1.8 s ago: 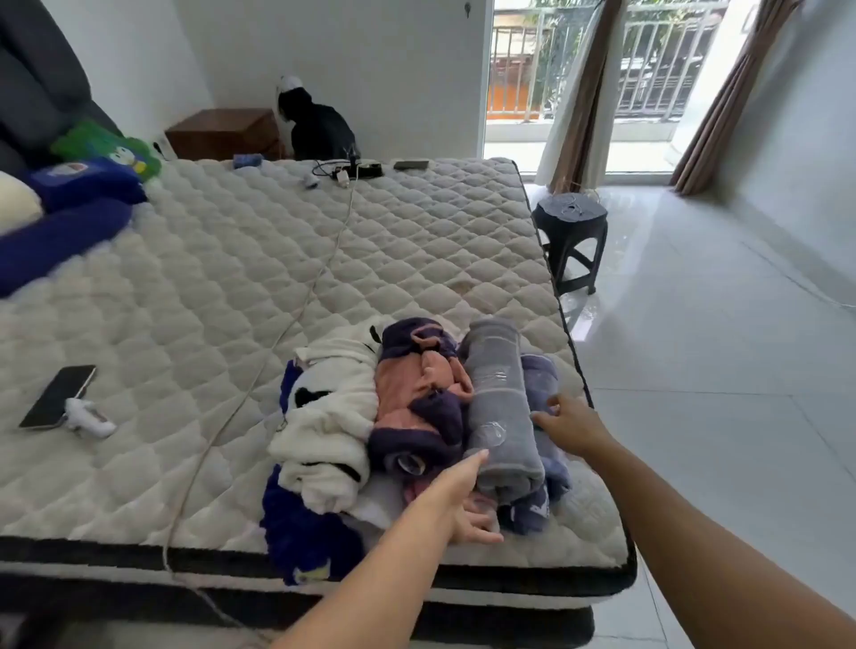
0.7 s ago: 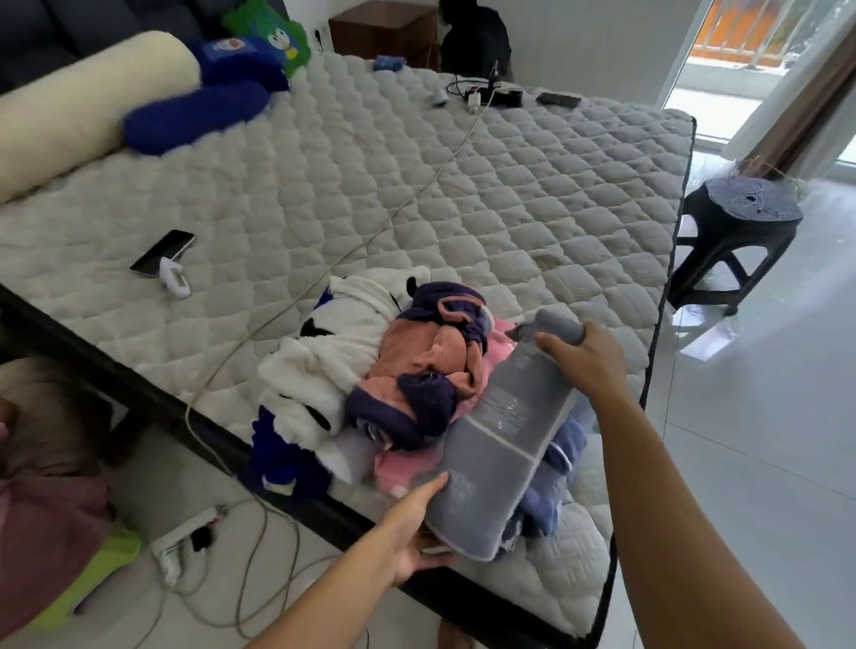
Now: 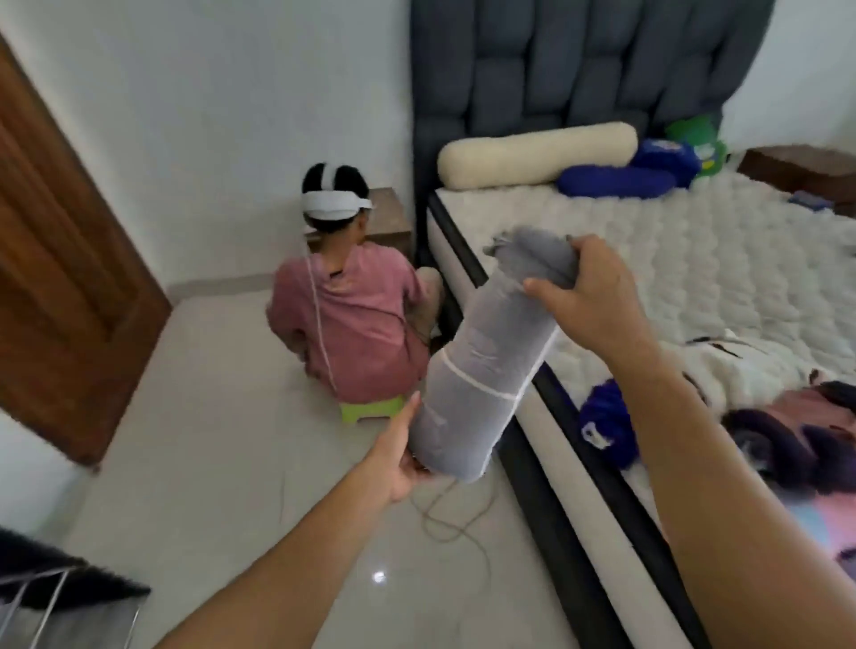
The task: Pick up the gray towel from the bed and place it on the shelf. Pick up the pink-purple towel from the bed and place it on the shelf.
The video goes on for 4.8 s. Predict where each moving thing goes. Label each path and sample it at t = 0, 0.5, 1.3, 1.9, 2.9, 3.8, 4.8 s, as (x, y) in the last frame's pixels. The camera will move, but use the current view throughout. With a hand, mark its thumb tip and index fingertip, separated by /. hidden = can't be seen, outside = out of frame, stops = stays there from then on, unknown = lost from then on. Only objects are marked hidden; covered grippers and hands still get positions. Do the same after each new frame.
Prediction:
gray rolled towel: (488, 356) (10, 339) outside outside outside outside outside
left hand: (422, 393)/(442, 411) (3, 433)/(51, 418) outside outside outside outside (674, 391)/(675, 399)
right hand: (528, 277)/(558, 259) outside outside outside outside (5, 364)/(19, 350) (699, 462)/(697, 457)

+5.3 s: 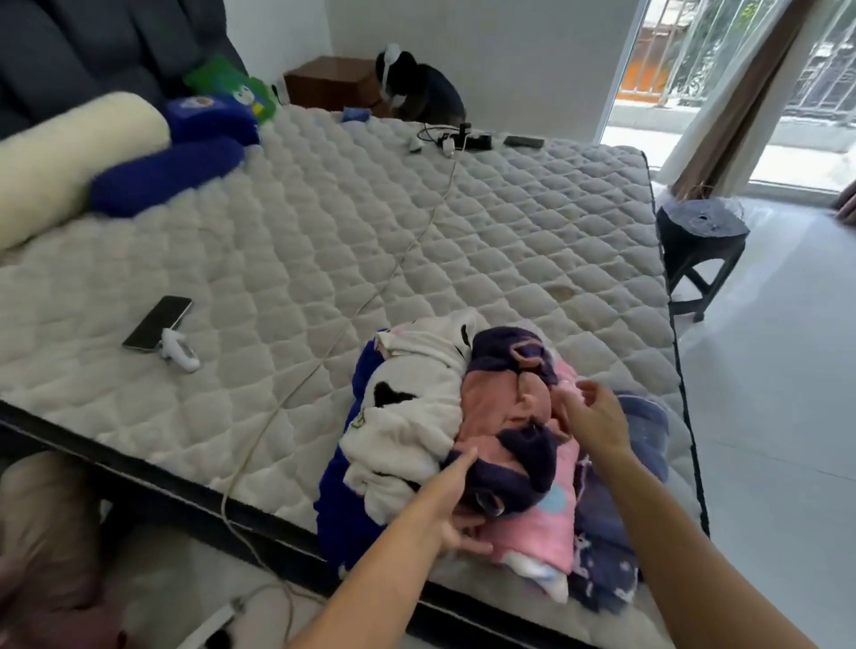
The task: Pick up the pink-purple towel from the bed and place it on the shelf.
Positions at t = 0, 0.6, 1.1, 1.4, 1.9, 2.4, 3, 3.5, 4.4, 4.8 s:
pink-purple rolled towel: (508, 418) (512, 413) (534, 424) (474, 476) hidden hidden hidden hidden hidden hidden
left hand: (483, 450)/(478, 476) (486, 433)/(493, 459) (503, 470)/(499, 482) (441, 553)/(436, 555) unknown
right hand: (556, 390)/(569, 390) (518, 358)/(519, 369) (565, 381)/(550, 375) (506, 402)/(498, 388) unknown

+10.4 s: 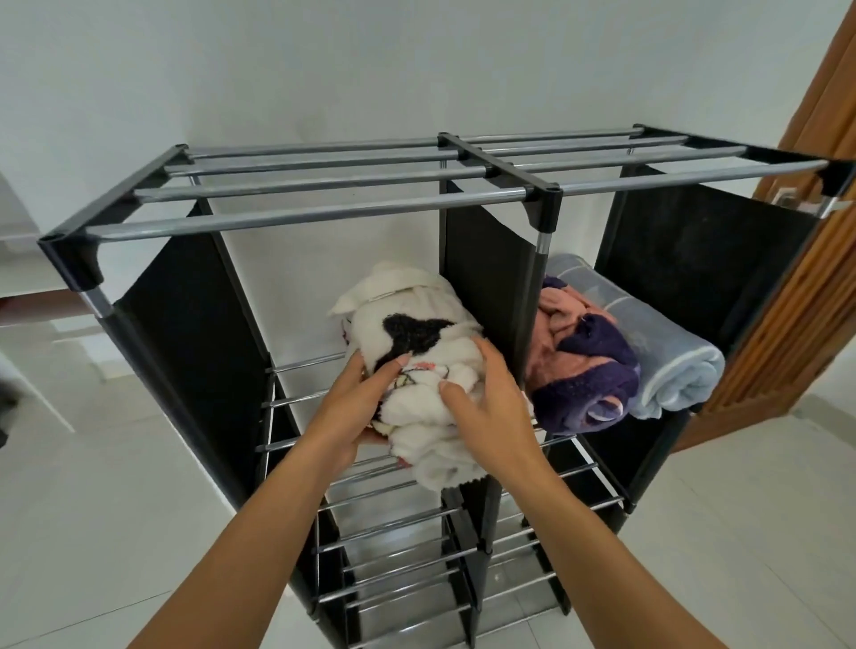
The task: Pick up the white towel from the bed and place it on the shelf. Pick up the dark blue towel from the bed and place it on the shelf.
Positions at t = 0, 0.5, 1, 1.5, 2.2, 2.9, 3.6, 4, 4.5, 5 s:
left hand: (407, 356)/(398, 342) (409, 374)/(396, 360) (761, 639)/(735, 581) unknown
right hand: (445, 385)/(469, 336) (448, 404)/(469, 360) outside/(785, 601) unknown

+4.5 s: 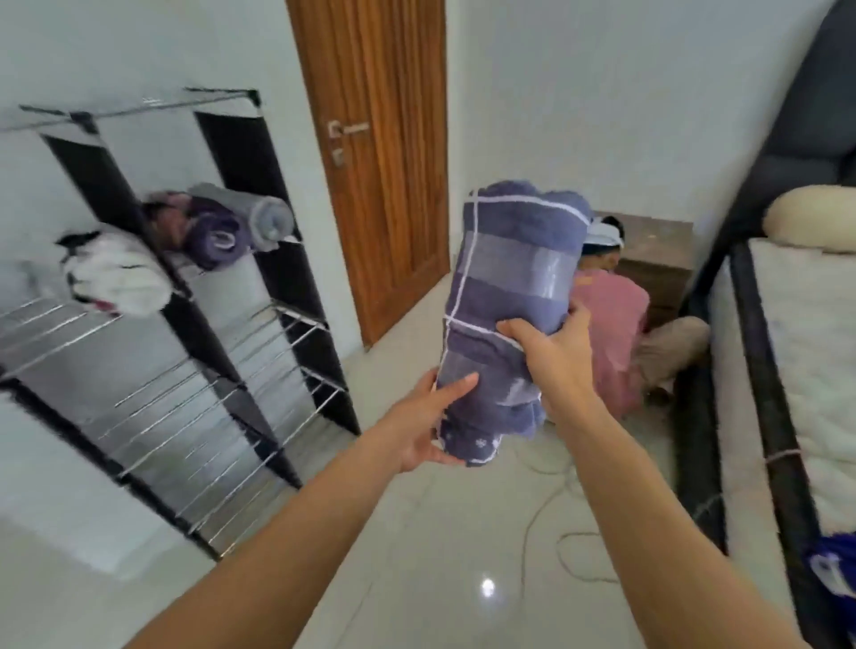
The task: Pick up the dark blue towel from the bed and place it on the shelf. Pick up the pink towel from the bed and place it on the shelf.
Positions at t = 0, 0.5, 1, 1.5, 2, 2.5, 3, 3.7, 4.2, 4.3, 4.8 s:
dark blue checked rolled towel: (511, 318) (160, 295) outside (10, 309) (0, 303) (2, 299) (40, 312) stops
left hand: (477, 376)/(471, 373) (169, 346)/(163, 347) (29, 322)/outside (71, 332)/(6, 330) (38, 344)/(13, 322) (66, 336)/(9, 319) (336, 391)/(346, 377) (754, 602)/(744, 597) outside outside outside
right hand: (502, 319)/(547, 304) (140, 293)/(180, 260) outside/(25, 239) (19, 296)/(21, 291) (35, 291)/(28, 289) (65, 310)/(44, 290) (363, 420)/(380, 405) outside outside outside outside

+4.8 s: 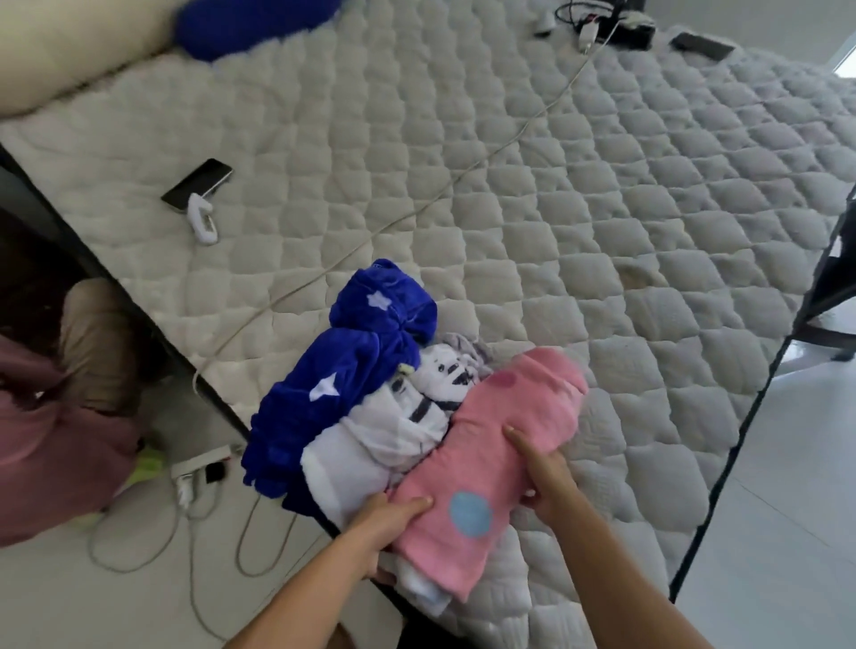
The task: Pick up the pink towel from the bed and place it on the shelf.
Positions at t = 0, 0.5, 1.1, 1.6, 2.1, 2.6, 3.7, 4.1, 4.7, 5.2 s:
pink rolled towel with dots: (487, 468) (498, 452) outside hidden hidden hidden hidden hidden hidden hidden
left hand: (436, 498)/(406, 499) (432, 487)/(411, 470) outside unknown
right hand: (501, 426)/(525, 438) (520, 419)/(532, 412) outside unknown

